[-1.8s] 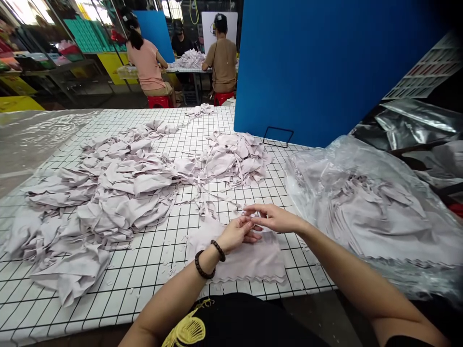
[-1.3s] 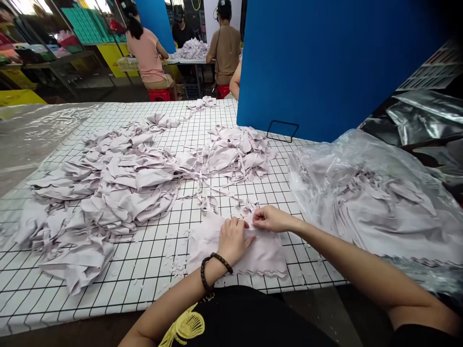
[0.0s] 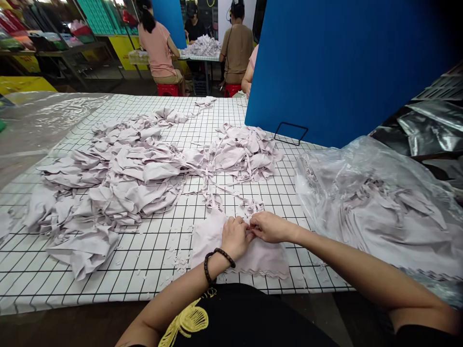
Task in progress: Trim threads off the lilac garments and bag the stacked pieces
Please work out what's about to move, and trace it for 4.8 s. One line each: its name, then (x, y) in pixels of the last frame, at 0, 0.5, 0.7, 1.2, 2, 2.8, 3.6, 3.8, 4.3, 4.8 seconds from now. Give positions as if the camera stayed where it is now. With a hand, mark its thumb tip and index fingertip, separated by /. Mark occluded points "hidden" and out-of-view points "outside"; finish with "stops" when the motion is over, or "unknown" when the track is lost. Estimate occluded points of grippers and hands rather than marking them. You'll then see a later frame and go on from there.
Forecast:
left hand: (253, 234)/(250, 233) (257, 233)/(251, 232) (257, 235)/(250, 224) (257, 234)/(256, 222) (204, 206)/(214, 203) (217, 216)/(219, 224) (223, 231)/(217, 229) stops
right hand: (254, 229)/(257, 233) (263, 225)/(258, 227) (263, 198)/(258, 199) (240, 185)/(239, 183) (203, 180)/(202, 182) (217, 220)/(220, 220) (221, 224)/(223, 227) (221, 224)/(223, 228) (219, 228)/(222, 228) (218, 229)/(222, 228)

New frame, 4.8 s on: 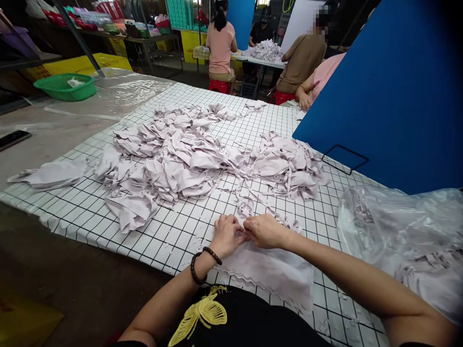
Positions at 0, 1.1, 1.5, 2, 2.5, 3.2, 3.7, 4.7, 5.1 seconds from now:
lilac scalloped camisole: (265, 263) (265, 263) (266, 259) (270, 264) (259, 255) stops
lilac scalloped camisole: hidden hidden hidden (191, 184) (186, 181) (244, 193) (229, 192) (209, 205) (212, 194)
left hand: (250, 235)/(245, 234) (250, 234)/(245, 235) (250, 238)/(244, 228) (250, 242)/(254, 233) (187, 205)/(184, 193) (236, 179)/(240, 186) (217, 175)/(220, 178) (203, 181)/(201, 182) (205, 182)/(202, 177)
right hand: (249, 233)/(252, 234) (254, 236)/(253, 235) (260, 218)/(249, 220) (252, 198)/(253, 200) (192, 176)/(187, 176) (253, 160)/(260, 168) (232, 155)/(235, 154) (228, 191)/(229, 191) (235, 172)/(237, 171)

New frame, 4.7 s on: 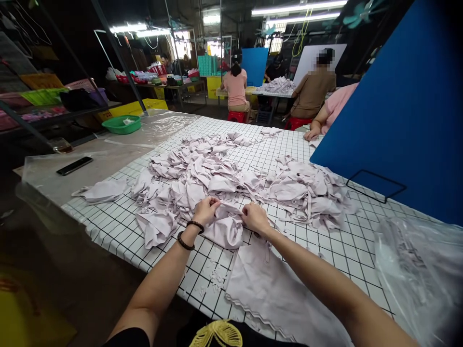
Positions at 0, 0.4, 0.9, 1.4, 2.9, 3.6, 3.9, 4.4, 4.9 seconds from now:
lilac scalloped camisole: (225, 227) (229, 216) (233, 216) (230, 227) (229, 223) (285, 175) (335, 148) (307, 195) (287, 266)
left hand: (221, 203)/(219, 203) (223, 204)/(220, 198) (208, 192)/(216, 199) (215, 207)/(212, 205) (201, 204)/(202, 203) (240, 156)/(243, 152) (289, 127)/(284, 125) (275, 167)/(277, 159) (242, 259)/(248, 258)
right hand: (245, 214)/(245, 214) (252, 196)/(254, 195) (253, 219)/(253, 219) (255, 206)/(256, 202) (258, 225)/(257, 225) (348, 168)/(349, 168) (429, 129)/(443, 125) (380, 199)/(372, 195) (360, 326)/(340, 309)

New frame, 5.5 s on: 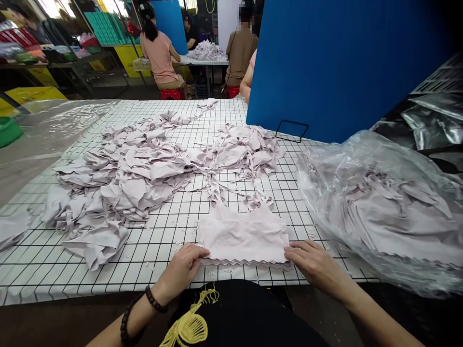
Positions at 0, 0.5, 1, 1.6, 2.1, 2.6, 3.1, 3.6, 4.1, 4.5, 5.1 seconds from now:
lilac scalloped camisole: (244, 237) (246, 240) (245, 240) (244, 241) (244, 240) (244, 237) (247, 240) (248, 244) stops
left hand: (198, 258)/(210, 254) (280, 233)/(281, 221) (272, 213)/(268, 206) (270, 213)/(268, 204) (270, 213)/(267, 205) (262, 200)/(257, 190) (262, 216)/(259, 219) (261, 227)/(255, 225) stops
right hand: (295, 258)/(285, 259) (262, 194)/(265, 193) unknown

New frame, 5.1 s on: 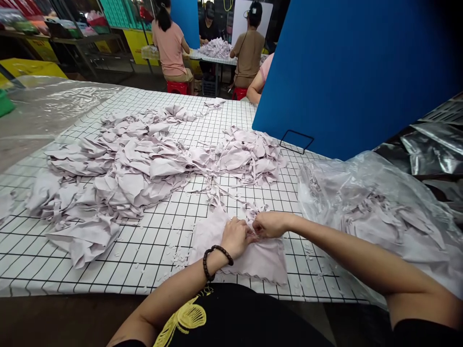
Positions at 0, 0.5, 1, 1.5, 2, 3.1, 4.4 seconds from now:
left hand: (260, 236)/(253, 237) (259, 240)/(256, 228) (240, 222)/(241, 213) (224, 213)/(222, 207) (202, 204)/(216, 200) (225, 236)/(218, 226) (226, 233)/(221, 230)
right hand: (263, 236)/(263, 237) (264, 200)/(264, 200) (220, 193)/(226, 197) (214, 177)/(216, 180) (216, 194)/(211, 193) (222, 224)/(225, 229) (231, 220)/(226, 224)

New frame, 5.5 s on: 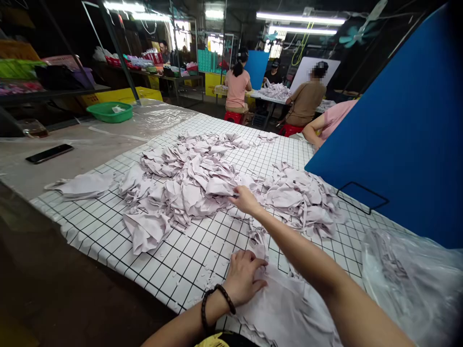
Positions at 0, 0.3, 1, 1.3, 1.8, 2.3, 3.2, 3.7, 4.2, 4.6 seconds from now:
lilac scalloped camisole: (221, 188) (228, 188) (287, 221) (282, 220) (285, 210) (301, 207) (309, 215) (315, 214) (337, 200) (389, 161)
left hand: (269, 286)/(269, 265) (236, 240)/(232, 225) (262, 218)/(263, 216) (261, 220)/(261, 214) (256, 217)/(254, 215) (261, 210)/(258, 208) (260, 184)/(257, 184) (269, 191)/(257, 184) (294, 170)/(287, 165) (341, 123)/(319, 123)
right hand: (233, 199)/(234, 192) (237, 187)/(236, 187) (316, 221)/(318, 217) (286, 238)/(288, 238) (306, 211)/(304, 210) (329, 192)/(316, 194) (356, 214)/(358, 218) (363, 214)/(361, 214) (401, 203)/(396, 201) outside

